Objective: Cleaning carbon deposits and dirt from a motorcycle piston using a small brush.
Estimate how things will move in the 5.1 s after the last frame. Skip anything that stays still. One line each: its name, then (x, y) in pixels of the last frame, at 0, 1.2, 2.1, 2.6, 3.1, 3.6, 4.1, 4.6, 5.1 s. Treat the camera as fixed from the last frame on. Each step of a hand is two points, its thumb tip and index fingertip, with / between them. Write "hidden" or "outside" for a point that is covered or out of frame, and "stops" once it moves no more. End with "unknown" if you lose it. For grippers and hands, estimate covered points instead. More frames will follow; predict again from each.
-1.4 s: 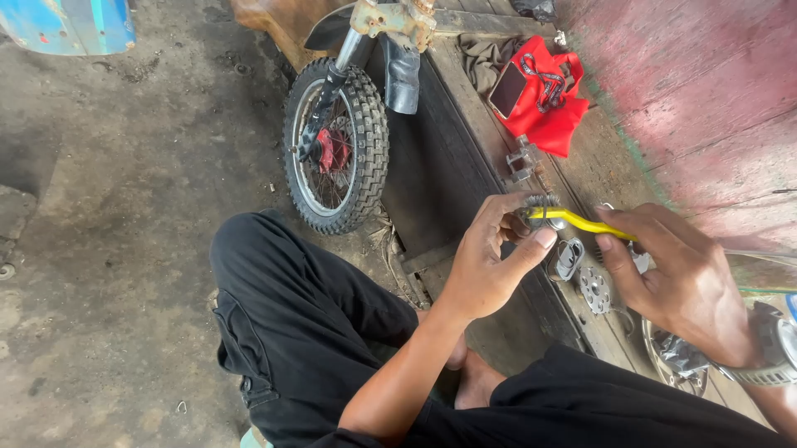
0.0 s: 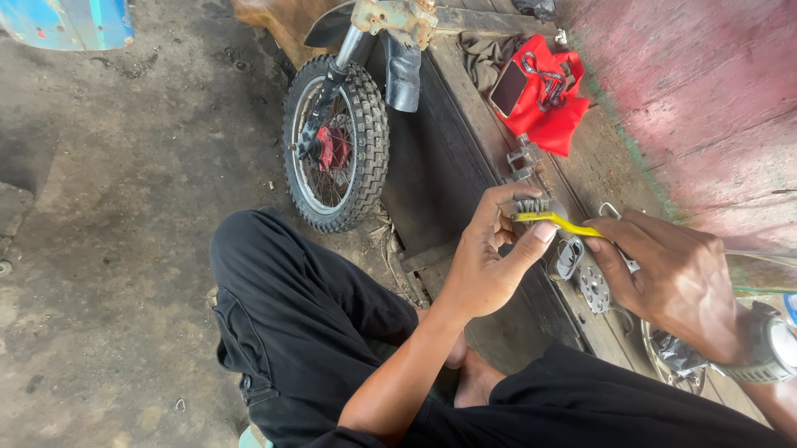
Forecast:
small yellow-handled brush: (563, 224) (579, 234) (578, 235) (558, 241) (584, 257) (585, 259) (598, 262) (587, 267) (586, 265)
thin metal piston ring: (528, 224) (540, 242) (537, 237) (535, 242) (581, 265) (623, 280) (597, 270) (585, 272) (567, 271)
left hand: (546, 229)/(542, 196) (573, 271)/(551, 210) (570, 258)/(545, 213) (566, 261)/(547, 216) (600, 279)/(587, 236) (641, 301)/(621, 252) (618, 282)/(597, 240) (596, 292)/(583, 244) (583, 291)/(563, 239)
right hand: (593, 241)/(591, 229) (614, 255)/(607, 237) (612, 251)/(608, 236) (596, 259)/(591, 245) (615, 273)/(612, 265) (606, 286)/(604, 274) (617, 290)/(620, 262) (612, 293)/(616, 275) (616, 289)/(612, 268)

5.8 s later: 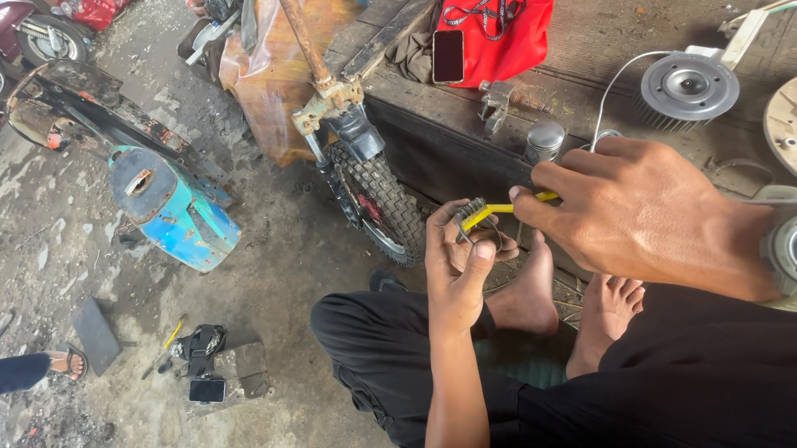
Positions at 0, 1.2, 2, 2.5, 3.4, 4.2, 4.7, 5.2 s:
small yellow-handled brush: (503, 208) (498, 205) (499, 200) (496, 205) (488, 219) (526, 71) (596, 74) (670, 77)
thin metal piston ring: (478, 231) (464, 233) (463, 229) (452, 231) (462, 232) (443, 209) (496, 172) (595, 115)
left hand: (490, 245)/(471, 205) (483, 246)/(455, 210) (482, 244)/(455, 208) (470, 245)/(445, 210) (477, 250)/(452, 209) (426, 221)/(436, 185) (488, 169)/(499, 144) (623, 126)/(596, 95)
right hand: (546, 205)/(528, 196) (545, 198)/(530, 194) (545, 185)/(545, 190) (543, 193)/(533, 192) (523, 214)/(514, 203) (568, 67)/(564, 51) unknown

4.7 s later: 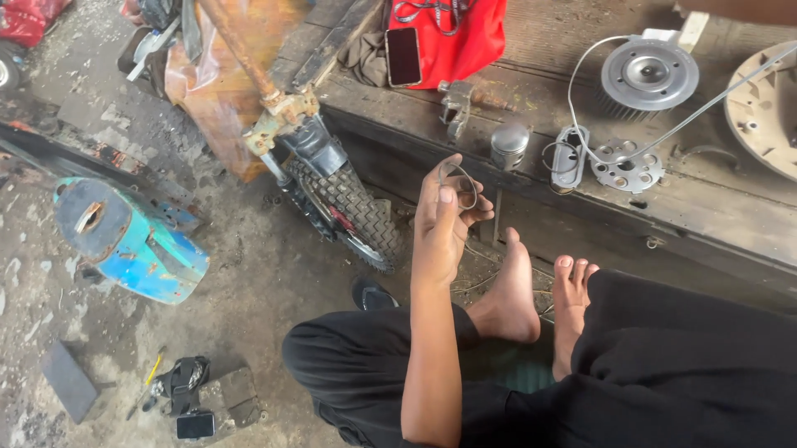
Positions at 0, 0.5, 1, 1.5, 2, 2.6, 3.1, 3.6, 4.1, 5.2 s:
small yellow-handled brush: (543, 94) (623, 91) (708, 89) (656, 84) (628, 57) (569, 40) (527, 159) (507, 205) (509, 223) (511, 231)
thin metal piston ring: (457, 189) (554, 118) (564, 86) hidden hidden hidden (487, 181) (473, 215) stops
silver motorcycle piston: (508, 146) (508, 146) (508, 146) (508, 146) (508, 146) (504, 148) (498, 224) (488, 241) (474, 236) (485, 244)
left hand: (447, 189)/(458, 157) (583, 129)/(553, 94) (602, 110)/(569, 58) (587, 134)/(607, 73) (526, 163)/(487, 98) (510, 147)/(481, 116) (498, 234)/(476, 172) (497, 248)/(459, 186) (514, 239)/(452, 195) (475, 253)/(486, 208)

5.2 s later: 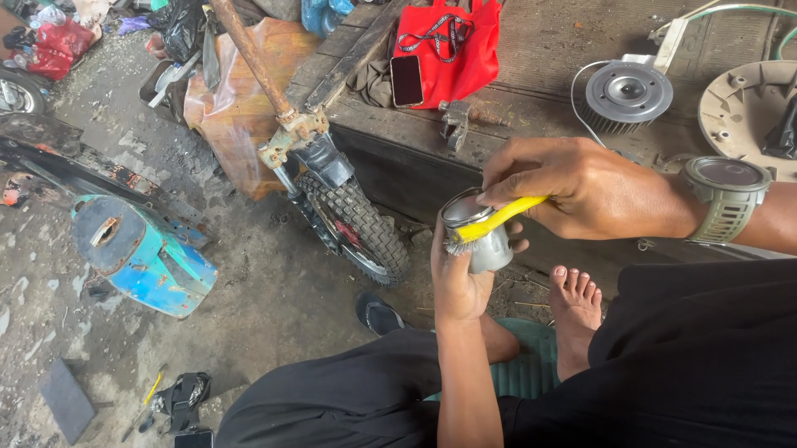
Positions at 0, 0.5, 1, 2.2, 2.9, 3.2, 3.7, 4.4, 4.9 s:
small yellow-handled brush: (501, 217) (502, 221) (506, 227) (508, 214) (489, 196) (491, 186) (492, 191) (497, 187) (487, 193)
thin metal piston ring: (466, 205) (466, 210) (466, 216) (458, 218) (466, 224) stops
left hand: (470, 240)/(480, 204) (463, 234)/(479, 209) (456, 239)/(476, 198) (465, 244)/(443, 202) (476, 245)/(445, 206) (480, 243)/(450, 206) (479, 242)/(444, 207) (470, 236)/(443, 201) (469, 245)/(438, 208)
right hand: (519, 193)/(481, 203) (523, 200)/(482, 206) (516, 199)/(483, 204) (503, 231)/(482, 208) (503, 241)/(468, 199) (503, 238)/(473, 194) (504, 240)/(479, 197) (496, 238)/(482, 199) (492, 244)/(479, 200)

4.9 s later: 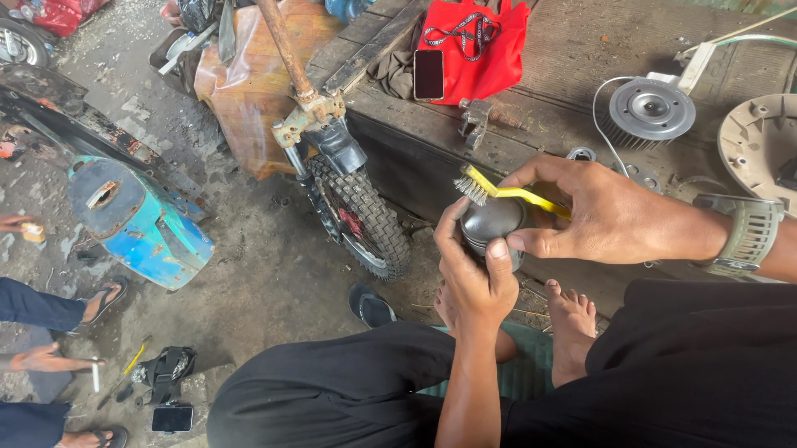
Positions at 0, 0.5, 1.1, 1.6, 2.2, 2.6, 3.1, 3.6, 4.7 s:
small yellow-handled brush: (514, 193) (514, 197) (513, 207) (512, 208) (504, 202) (506, 201) (504, 204) (502, 204) (507, 220)
silver motorcycle piston: (493, 230) (493, 235) (488, 238) (491, 238) (497, 236) (500, 236) (500, 239) (501, 239) (503, 253)
left hand: (495, 243)/(464, 203) (467, 250)/(460, 202) (485, 249)/(459, 213) (496, 246)/(460, 214) (486, 239)/(459, 208) (486, 237)/(467, 210) (484, 237)/(467, 214) (479, 239)/(468, 216) (474, 244)/(467, 218)

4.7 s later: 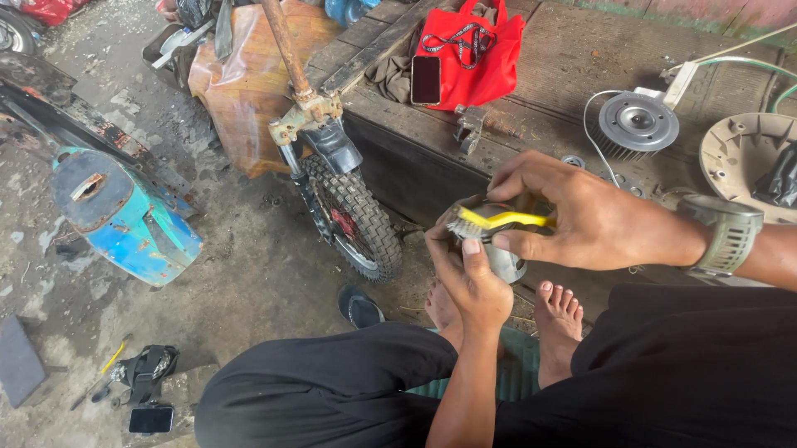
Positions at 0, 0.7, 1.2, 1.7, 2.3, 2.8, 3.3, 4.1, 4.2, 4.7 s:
small yellow-handled brush: (503, 219) (535, 231) (531, 255) (509, 232) (518, 219) (524, 197) (533, 225) (516, 287) (515, 285) (526, 284)
thin metal piston ring: hidden (489, 224) (477, 223) (474, 225) (472, 228) (474, 225) (471, 221) hidden hidden hidden
silver motorcycle piston: (498, 251) (498, 247) (484, 243) (478, 238) (480, 242) (481, 241) (478, 242) (491, 248) stops
left hand: (471, 242)/(464, 218) (468, 232)/(483, 208) (462, 237)/(463, 211) (485, 251)/(448, 214) (472, 244)/(451, 215) (472, 241)/(451, 216) (454, 235)/(456, 208) (478, 232)/(470, 215) (480, 230)/(471, 213) (470, 232)/(468, 212)
right hand: (506, 245)/(496, 208) (549, 215)/(512, 221) (511, 224)/(502, 222) (505, 245)/(482, 198) (505, 239)/(477, 198) (505, 231)/(483, 198) (540, 222)/(495, 212) (529, 252)/(505, 234) (531, 253)/(512, 235) (550, 267)/(508, 242)

